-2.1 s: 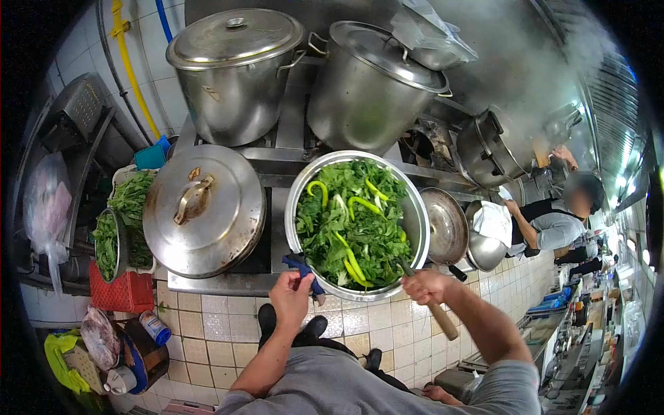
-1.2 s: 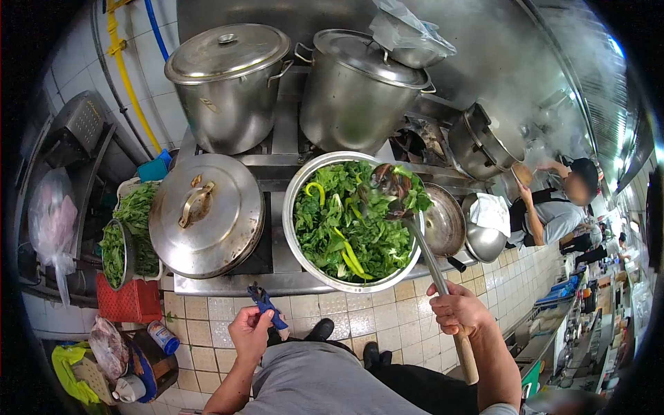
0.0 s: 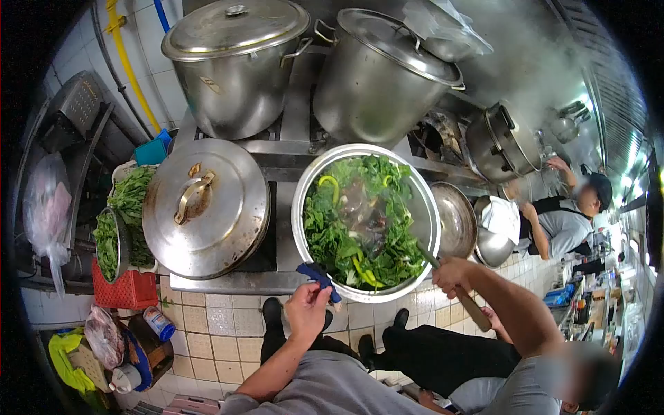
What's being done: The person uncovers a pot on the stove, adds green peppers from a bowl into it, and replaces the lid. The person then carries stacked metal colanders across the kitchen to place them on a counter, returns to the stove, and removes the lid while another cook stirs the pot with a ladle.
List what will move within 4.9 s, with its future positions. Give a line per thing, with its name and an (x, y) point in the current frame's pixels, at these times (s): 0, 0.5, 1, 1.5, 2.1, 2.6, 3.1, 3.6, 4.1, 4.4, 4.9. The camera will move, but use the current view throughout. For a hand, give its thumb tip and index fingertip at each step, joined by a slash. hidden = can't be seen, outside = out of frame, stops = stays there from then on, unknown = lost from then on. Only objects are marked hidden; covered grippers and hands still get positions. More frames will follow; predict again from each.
long steel ladle with wooden handle: (432, 259) (430, 269) (454, 282) (443, 282) (425, 248) (466, 302) (414, 302) (446, 303) (436, 303) (408, 298) (441, 292)
small blue cloth: (320, 279) (323, 281) (296, 307) (278, 318) (284, 321) (286, 304) (280, 304) (291, 307) (288, 312) (280, 309) (281, 314)
left hand: (326, 291)/(320, 290) (330, 291)/(324, 288) (298, 317)/(293, 313) (278, 326)/(276, 322) (286, 329)/(283, 325) (286, 314)/(282, 310) (280, 315)/(275, 310) (290, 317)/(286, 312) (286, 321)/(281, 315) (280, 318)/(276, 312) (281, 323)/(275, 318)
right hand: (433, 274)/(437, 279) (428, 279)/(428, 277) (455, 314)/(457, 309) (436, 323)/(439, 316) (436, 280)/(441, 257) (502, 357)/(505, 329) (433, 338)/(437, 317) (470, 336)/(470, 315) (468, 343)/(467, 317) (431, 330)/(432, 309) (472, 330)/(470, 309)

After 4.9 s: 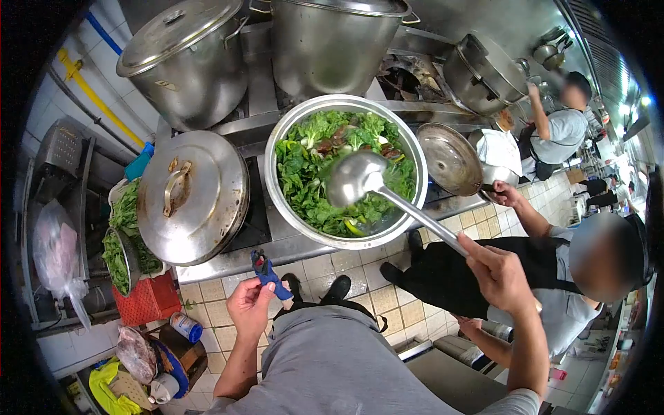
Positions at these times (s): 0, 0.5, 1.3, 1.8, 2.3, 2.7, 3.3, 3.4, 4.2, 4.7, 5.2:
long steel ladle with wooden handle: (427, 221) (365, 201) (370, 169) (343, 185) (395, 156) (433, 162) (390, 217) (388, 212) (431, 178) (444, 123) (474, 131)
small blue cloth: (270, 277) (271, 282) (253, 282) (252, 285) (242, 287) (255, 278) (263, 277) (263, 278) (313, 327) (308, 333) (286, 316)
left hand: (270, 285)/(265, 281) (272, 290)/(267, 286) (255, 292)/(250, 288) (254, 294)/(249, 290) (245, 298)/(240, 293) (255, 288)/(251, 284) (261, 287)/(257, 284) (262, 288)/(258, 284) (316, 335)/(310, 337) (312, 341)/(305, 341) (289, 328)/(280, 324)
right hand: (473, 261)/(464, 236) (413, 228)/(393, 204) (413, 204)/(402, 180) (389, 218)/(368, 188) (438, 195)/(430, 169) (491, 212)/(486, 185) (430, 235)/(416, 210) (429, 229)/(415, 206) (457, 170)/(449, 171) (477, 126)/(469, 117) (521, 157)/(509, 134)

